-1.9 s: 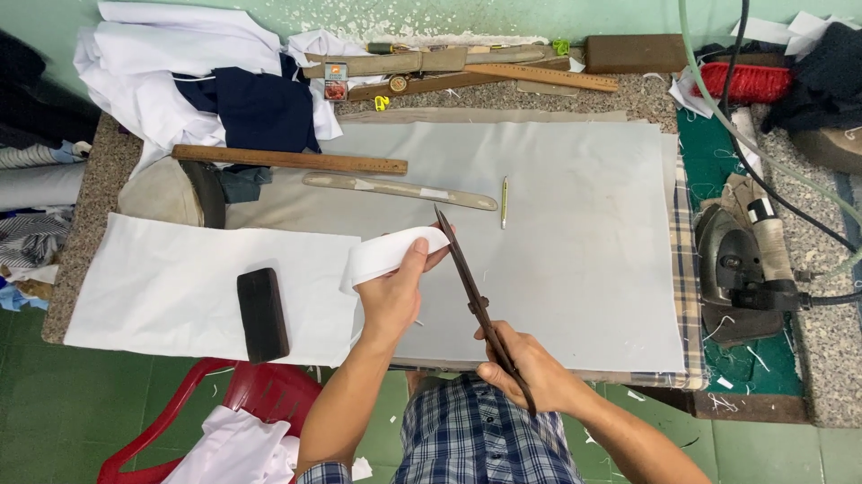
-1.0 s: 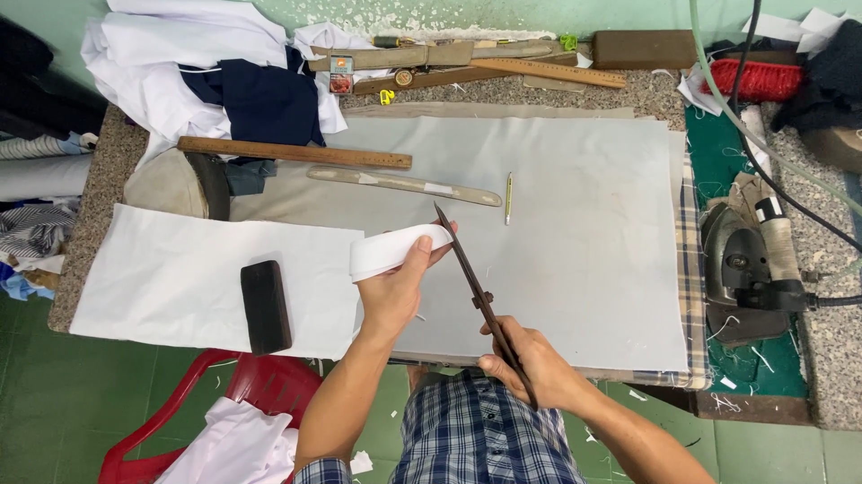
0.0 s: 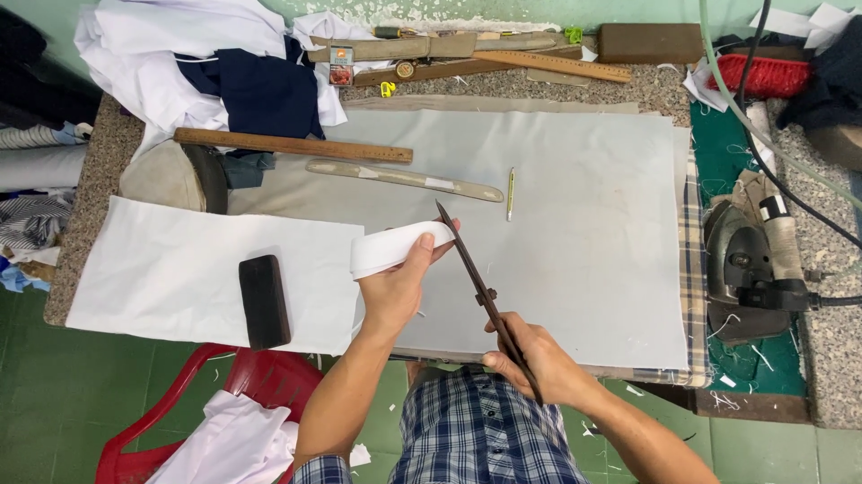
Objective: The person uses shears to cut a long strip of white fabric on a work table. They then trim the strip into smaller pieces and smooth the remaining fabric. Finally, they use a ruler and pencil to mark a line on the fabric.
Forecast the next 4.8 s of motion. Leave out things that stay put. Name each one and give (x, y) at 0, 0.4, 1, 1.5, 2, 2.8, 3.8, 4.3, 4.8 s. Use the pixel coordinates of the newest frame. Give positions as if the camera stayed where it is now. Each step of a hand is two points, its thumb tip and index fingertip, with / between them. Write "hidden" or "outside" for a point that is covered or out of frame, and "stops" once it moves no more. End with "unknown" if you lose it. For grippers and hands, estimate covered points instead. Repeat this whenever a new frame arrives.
large dark tailor shears: (485, 297) (534, 276) (598, 183) (579, 178) stops
white fabric collar strip: (397, 246) (416, 226) (489, 87) stops
thin white fabric offcut: hidden (385, 284) (385, 284) (376, 315) (680, 283) stops
black smartphone: (264, 301) (264, 301) (264, 301) (282, 266) (298, 234) hidden hidden hidden hidden
large white fabric sheet: (213, 276) (213, 276) (213, 276) (213, 276) (213, 276) (386, 193) (422, 205) (413, 192) (416, 193)
left hand: (429, 237)/(435, 231) (467, 212)/(474, 218) (387, 254)/(379, 244) (308, 278)/(301, 250) (325, 252)/(325, 226) (378, 281)/(370, 248) (357, 233)/(343, 210) (339, 254)/(328, 229) (336, 273)/(322, 245)
right hand: (484, 357)/(486, 335) (526, 337)/(530, 317) (603, 231)/(611, 206) (409, 305)/(411, 309) (347, 296)/(388, 271) (500, 8)/(497, 10) (494, 255)/(515, 227) (493, 262)/(517, 244) (497, 272)/(519, 255)

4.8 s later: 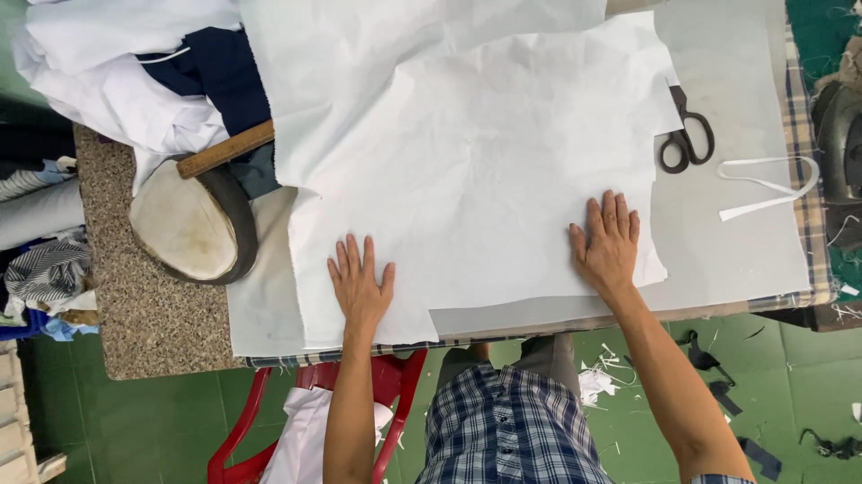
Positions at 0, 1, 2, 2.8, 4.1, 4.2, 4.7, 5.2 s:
thin white fabric offcut: (774, 188) (774, 188) (774, 188) (774, 188) (774, 188) (774, 188) (752, 235) (775, 245)
large white fabric sheet: (458, 155) (439, 165) (415, 200) (423, 177) (461, 184) stops
curved beige collar template: (450, 139) (450, 139) (450, 139) (450, 139) (450, 139) (450, 139) (415, 239) (446, 264)
yellow pencil: (578, 130) (578, 130) (578, 130) hidden (553, 236) (629, 220) (739, 355) (696, 359)
left hand: (392, 264)/(368, 237) (505, 216)/(477, 191) (498, 224)/(470, 193) (538, 190)/(490, 153) (366, 287)/(343, 266) (369, 286)/(354, 276) (432, 242)/(426, 225) (474, 260)/(462, 256)
right hand: (571, 225)/(591, 200) (569, 35)/(577, 26) (601, 125)/(606, 118) (567, 107)/(578, 98) (545, 226)/(567, 207) (620, 217)/(637, 197) (726, 360)/(739, 358) (695, 370)/(701, 351)

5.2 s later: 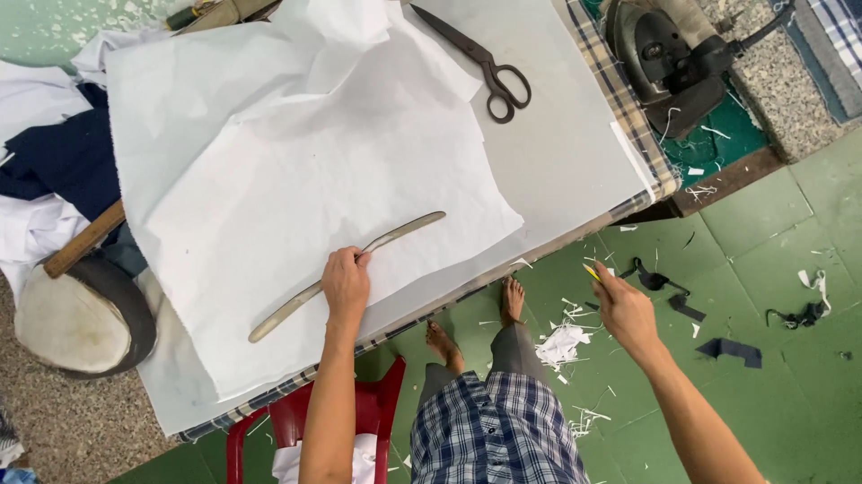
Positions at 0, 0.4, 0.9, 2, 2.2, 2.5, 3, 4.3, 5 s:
curved beige collar template: (346, 266) (338, 274) (401, 262) (408, 268) (405, 267) (406, 267) (400, 267) (406, 264) (415, 258)
yellow pencil: (593, 273) (641, 198) (626, 169) (507, 227) (566, 170) (564, 187) (464, 220) (451, 231) (532, 234)
left hand: (370, 254)/(359, 254) (365, 248)/(345, 240) (436, 259)/(432, 240) (407, 289)/(381, 274) (429, 288)/(397, 273) (444, 281)/(408, 265) (442, 283)/(409, 268) (514, 255)/(492, 236) (496, 246)/(503, 227)
right hand: (601, 284)/(601, 265) (638, 199)/(653, 182) (623, 190)/(611, 166) (499, 233)/(501, 223) (567, 173)/(552, 166) (561, 180)/(547, 181) (462, 219)/(457, 222) (446, 235)/(455, 234) (527, 232)/(535, 235)

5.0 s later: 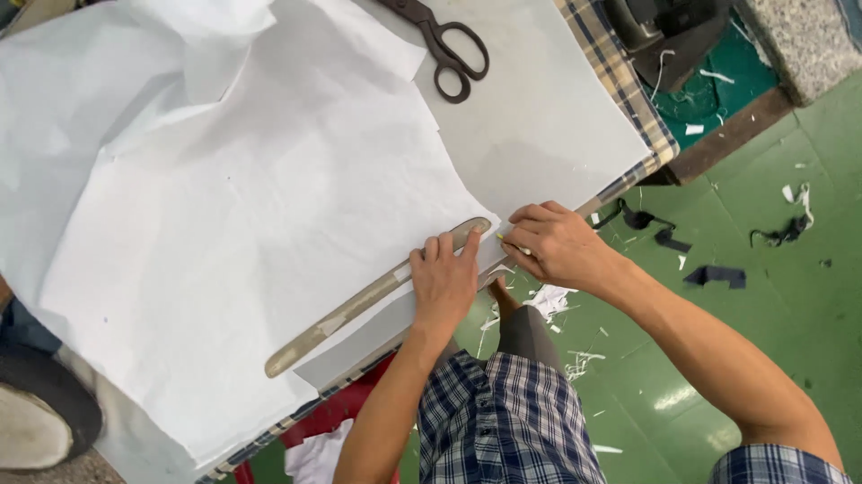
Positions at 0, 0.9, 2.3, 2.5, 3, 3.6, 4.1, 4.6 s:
curved beige collar template: (377, 290) (414, 265) (365, 302) (365, 302) (365, 302) (378, 292) (368, 299) (368, 300)
yellow pencil: (509, 243) (353, 342) (307, 273) (269, 296) (297, 345) (300, 367) (289, 377) (300, 384)
straight wooden ruler: outside outside outside outside outside outside (121, 478) (127, 472)
left hand: (469, 256)/(475, 232) (398, 255)/(476, 226) (22, 295)/outside outside outside (211, 435)/(206, 418) (211, 420)/(210, 401) (212, 419)/(210, 402)
right hand: (504, 245)/(513, 245) (337, 344)/(338, 337) (305, 276)/(292, 264) (273, 299)/(259, 292) (269, 348)/(286, 350) (280, 367)/(281, 355) (274, 373)/(272, 358) (277, 386)/(285, 380)

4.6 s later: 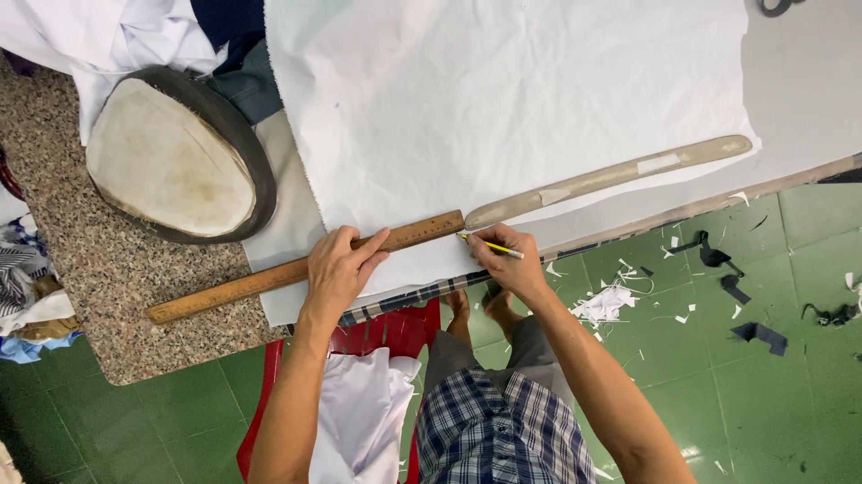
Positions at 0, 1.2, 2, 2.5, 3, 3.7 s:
curved beige collar template: (609, 177) (609, 177) (602, 180) (600, 179) (600, 180) (585, 188)
yellow pencil: (492, 246) (621, 220) (759, 163) (759, 168) (761, 168) (717, 167)
left hand: (384, 254)/(388, 235) (381, 237)/(368, 219) (569, 225)/(534, 200) (566, 223)/(526, 200) (572, 223)/(525, 201) (563, 231)/(533, 204)
right hand: (469, 240)/(473, 239) (596, 208)/(582, 211) (724, 166)/(752, 144) (736, 162)/(752, 144) (737, 162)/(754, 145) (688, 164)/(691, 157)

